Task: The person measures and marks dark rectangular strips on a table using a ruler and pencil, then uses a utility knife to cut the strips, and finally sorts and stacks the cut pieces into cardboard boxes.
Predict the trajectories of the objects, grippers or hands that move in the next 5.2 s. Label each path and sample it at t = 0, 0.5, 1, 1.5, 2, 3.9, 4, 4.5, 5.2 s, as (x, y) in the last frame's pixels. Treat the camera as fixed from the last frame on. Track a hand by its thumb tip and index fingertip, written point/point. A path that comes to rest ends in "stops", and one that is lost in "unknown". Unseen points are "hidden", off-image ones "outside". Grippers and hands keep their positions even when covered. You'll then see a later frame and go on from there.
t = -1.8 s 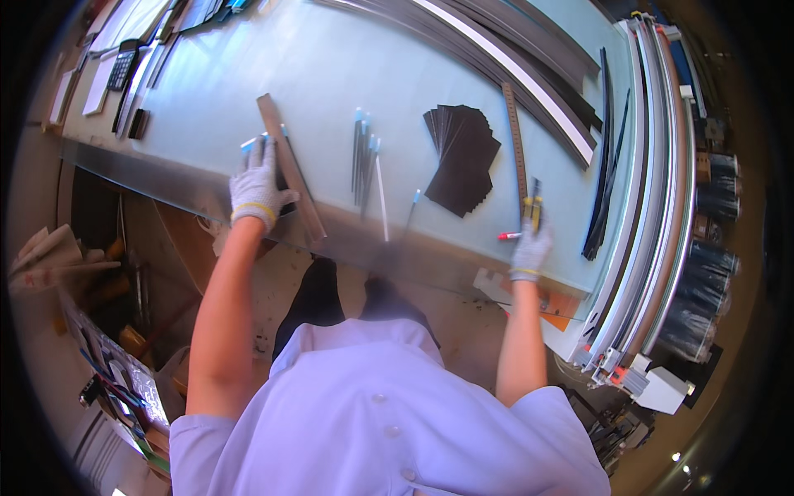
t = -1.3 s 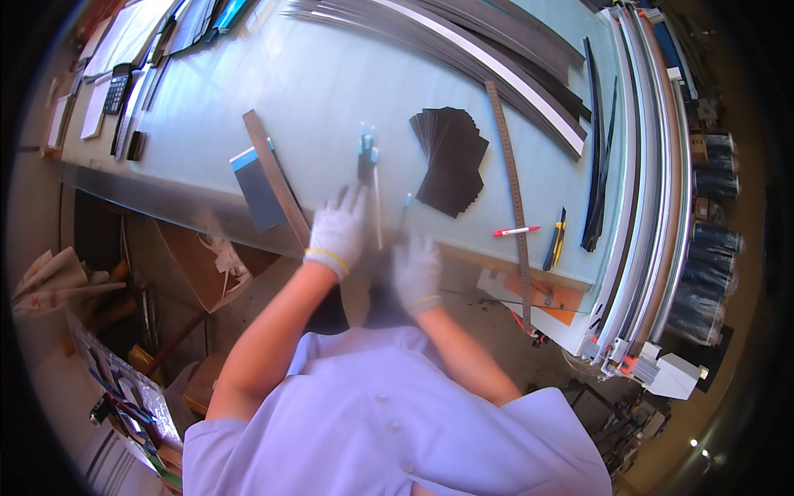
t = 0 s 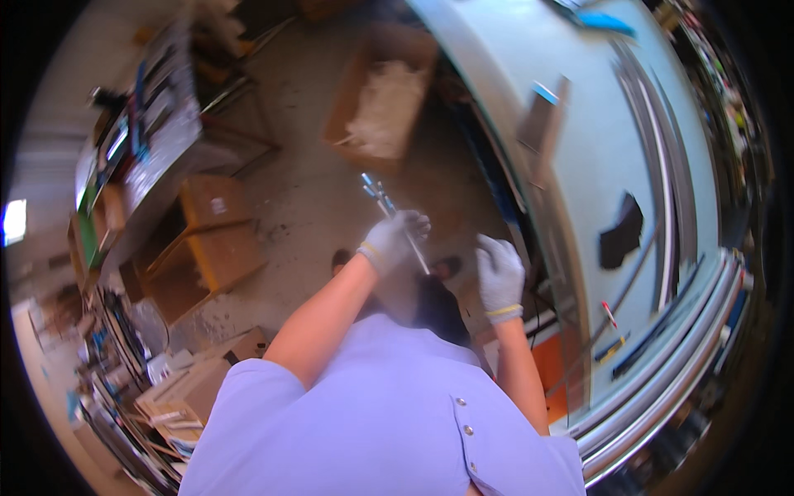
long steel ruler: (613, 310) (613, 310) (613, 310) (613, 310) (613, 310) (619, 305) (621, 310) (625, 325) (594, 294)
red and white pen: (609, 315) (609, 315) (609, 315) (609, 315) (609, 315) hidden hidden (586, 347) (575, 325)
stack of black sheets: (622, 232) (622, 232) (622, 232) (622, 232) (623, 234) (594, 213) stops
bunch of thin blue-tipped offcut strips: (393, 218) (189, 294) hidden hidden hidden hidden hidden hidden hidden
left hand: (398, 215)/(410, 216) (179, 284)/(183, 277) (214, 277)/(225, 276) (371, 156)/(370, 147) (561, 201)/(575, 176) (506, 92)/(516, 65) stops
right hand: (485, 251)/(485, 240) (409, 278)/(412, 273) (427, 303)/(430, 298) (492, 306)/(495, 301) (610, 258)/(624, 272) (547, 371)/(548, 365) (552, 372)/(554, 369) (599, 346)/(598, 343) (573, 318)/(587, 322)

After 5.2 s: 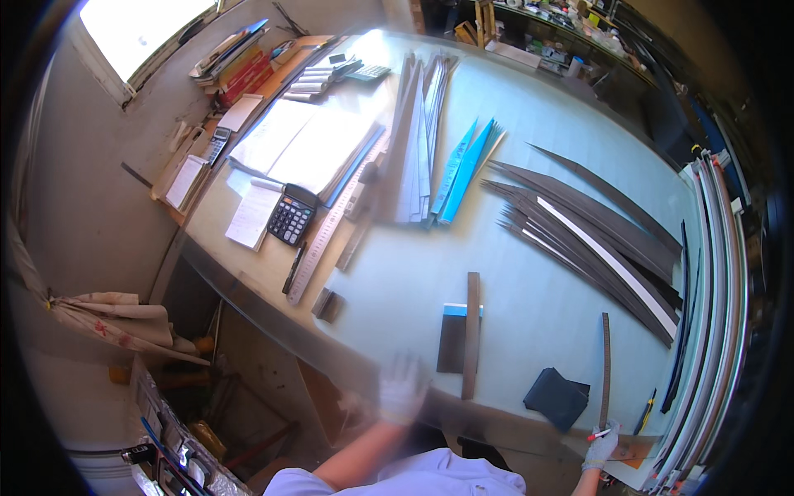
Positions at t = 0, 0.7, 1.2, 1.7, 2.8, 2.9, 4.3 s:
long steel ruler: (605, 391) (597, 395) (572, 425) (582, 426) (585, 423) (585, 424) (566, 432)
red and white pen: (600, 434) (589, 447) (585, 451) (590, 446) (589, 436) (586, 432) (580, 475)
left hand: (429, 381)/(417, 357) (415, 369)/(407, 346) (524, 419)/(542, 396) (522, 420)/(532, 402) stops
right hand: (596, 431)/(610, 421) (590, 442)/(601, 429) (582, 450)/(589, 437) (587, 442)/(596, 432) (592, 421)/(591, 413) (588, 417)/(585, 409) (575, 471)/(593, 460)

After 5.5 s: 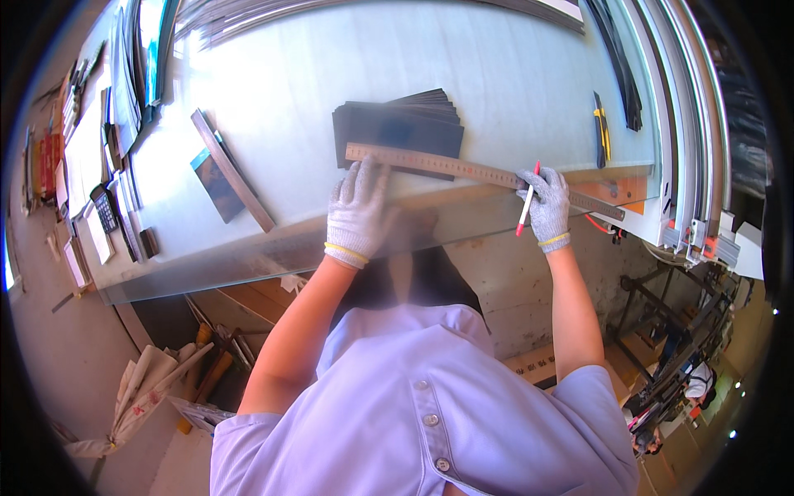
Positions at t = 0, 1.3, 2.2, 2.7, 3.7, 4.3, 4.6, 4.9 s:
long steel ruler: (486, 175) (486, 175) (475, 192) (665, 126) (501, 99) (495, 119) (458, 158) (464, 192)
red and white pen: (527, 201) (432, 192) (543, 245) (598, 239) (532, 212) (528, 226) stops
brown straightedge bar: (231, 171) (231, 171) (231, 171) (231, 171) (231, 172) (178, 222) stops
stack of black sheets: (398, 134) (398, 134) (405, 134) (401, 59) stops
dark sheet with blue edge: (220, 182) (220, 182) (220, 182) (220, 182) (220, 182) (224, 179) (348, 176) (356, 193)
left hand: (391, 208)/(385, 164) (390, 208)/(383, 166) (391, 206)/(388, 167) (355, 124)/(331, 96) (255, 204)/(239, 198) (270, 184)/(239, 176) (341, 216)/(345, 189) (354, 225)/(339, 191)
right hand: (523, 193)/(523, 174) (413, 178)/(417, 175) (540, 238)/(543, 220) (591, 215)/(604, 206) (508, 193)/(519, 180) (513, 206)/(530, 187) (515, 225)/(520, 201) (519, 224)/(521, 204)

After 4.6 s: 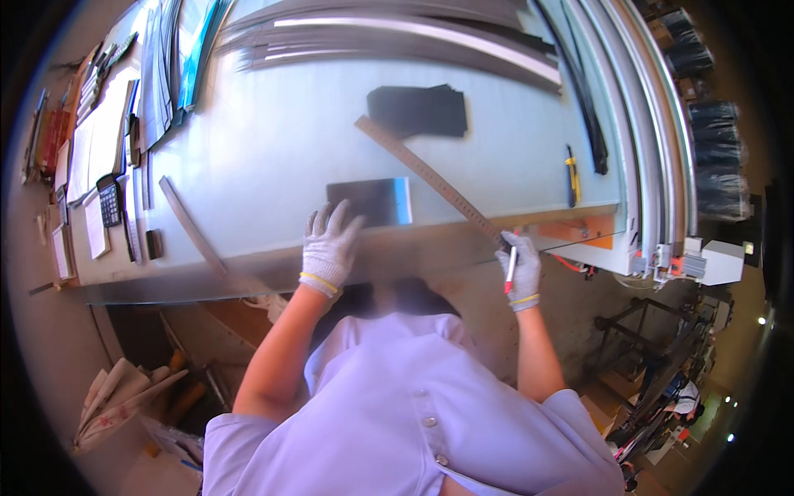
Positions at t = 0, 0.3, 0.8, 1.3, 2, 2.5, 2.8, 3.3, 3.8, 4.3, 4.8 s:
long steel ruler: (453, 198) (458, 231) (459, 223) (458, 228) (451, 225) (452, 225) (454, 231) (439, 222) (450, 221) stops
red and white pen: (512, 260) (508, 259) (507, 242) (504, 246) (407, 211) (409, 208) (504, 244) (485, 246) (482, 231) stops
left hand: (351, 242)/(359, 217) (363, 250)/(353, 219) (363, 248)/(353, 220) (364, 248)/(353, 220) (363, 249)/(353, 220) (363, 247)/(353, 219) (361, 247)/(351, 220) (362, 227)/(354, 194) (364, 248)/(360, 212) stops
right hand: (499, 255)/(504, 234) (502, 255)/(504, 237) (506, 237)/(504, 221) (505, 241)/(504, 227) (389, 201)/(394, 201) (391, 200)/(393, 200) (496, 239)/(504, 224) (477, 250)/(475, 225) (476, 233)/(475, 215) (477, 238)/(475, 220) (463, 223)/(473, 213)

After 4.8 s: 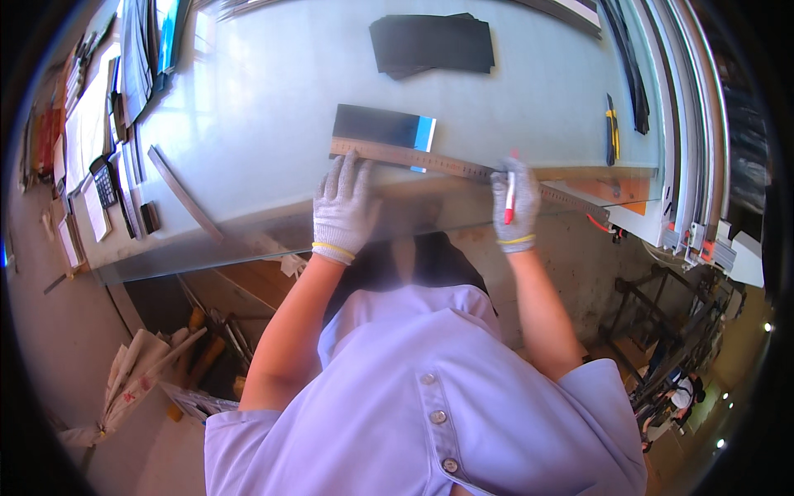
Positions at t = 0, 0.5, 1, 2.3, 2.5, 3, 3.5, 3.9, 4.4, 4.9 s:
long steel ruler: (471, 171) (474, 173) (471, 169) (580, 102) stops
red and white pen: (511, 190) (427, 185) (488, 181) (571, 90) stops
brown straightedge bar: (184, 196) (184, 196) (184, 196) (184, 196) (184, 196) (184, 196) (187, 193) (231, 229) (336, 117) (350, 116)
dark sheet with blue edge: (382, 136) (382, 136) (382, 136) (386, 145) (390, 153) (388, 164) (348, 148) (320, 131) (322, 129) (327, 125)
left hand: (374, 199)/(366, 159) (374, 200)/(366, 161) (373, 199)/(365, 159) (356, 186)/(345, 158) (359, 188)/(348, 162) (355, 203)/(343, 176) (211, 216)/(190, 222) (271, 266)/(266, 272) (358, 199)/(358, 197) (309, 148)/(304, 137)
right hand: (490, 175)/(503, 164) (403, 172)/(407, 168) (463, 165)/(462, 155) (426, 139)/(435, 125) (431, 132)/(437, 126) (426, 139)/(428, 125) (382, 158)/(372, 132) (368, 141)/(363, 122) (394, 166)/(390, 160) (405, 153)/(405, 146)

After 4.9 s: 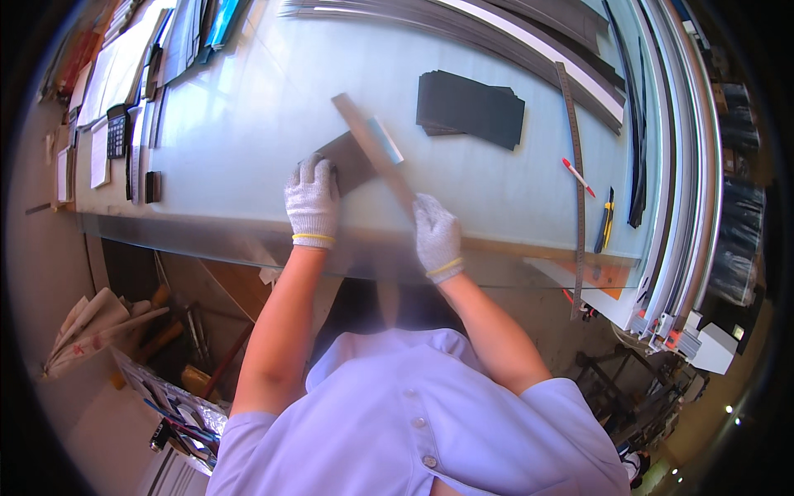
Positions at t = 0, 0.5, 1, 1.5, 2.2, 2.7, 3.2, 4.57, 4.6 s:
brown straightedge bar: (378, 156) (348, 167) (347, 162) (349, 160) (350, 161) (350, 162) (351, 160) (348, 170) (346, 171)
left hand: (330, 174)/(329, 163) (329, 175)/(328, 162) (322, 183)/(331, 151) (319, 186)/(330, 151) (320, 185)/(329, 150) (322, 184)/(329, 151) (321, 184)/(330, 150) (346, 185)/(320, 140) (343, 185)/(317, 141)
right hand: (418, 205)/(418, 198) (407, 230)/(404, 210) (411, 234)/(403, 211) (409, 234)/(401, 213) (415, 234)/(406, 211) (415, 235)/(406, 210) (413, 232)/(406, 210) (476, 214)/(478, 201) (498, 211)/(501, 198)

